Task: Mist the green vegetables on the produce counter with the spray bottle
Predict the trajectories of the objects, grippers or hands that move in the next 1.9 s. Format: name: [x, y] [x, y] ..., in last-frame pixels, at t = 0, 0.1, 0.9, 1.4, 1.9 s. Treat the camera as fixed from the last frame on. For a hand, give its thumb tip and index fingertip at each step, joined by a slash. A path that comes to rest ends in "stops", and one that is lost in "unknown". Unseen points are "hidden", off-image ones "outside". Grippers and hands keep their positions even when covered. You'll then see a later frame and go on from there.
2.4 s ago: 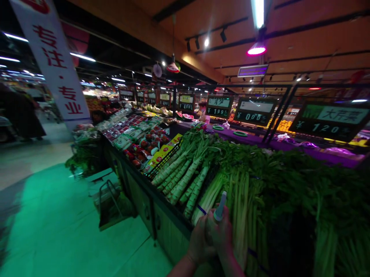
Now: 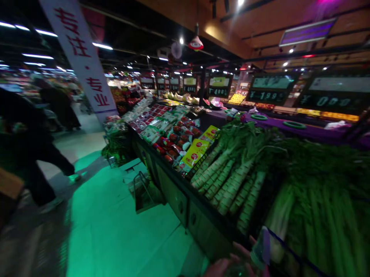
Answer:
clear plastic spray bottle: [250, 263] [252, 271] [209, 218] [179, 193] [200, 203]
left hand: outside/[244, 267] outside/[246, 271] [196, 231]/[210, 223] [174, 204]/[183, 197] [192, 215]/[205, 205]

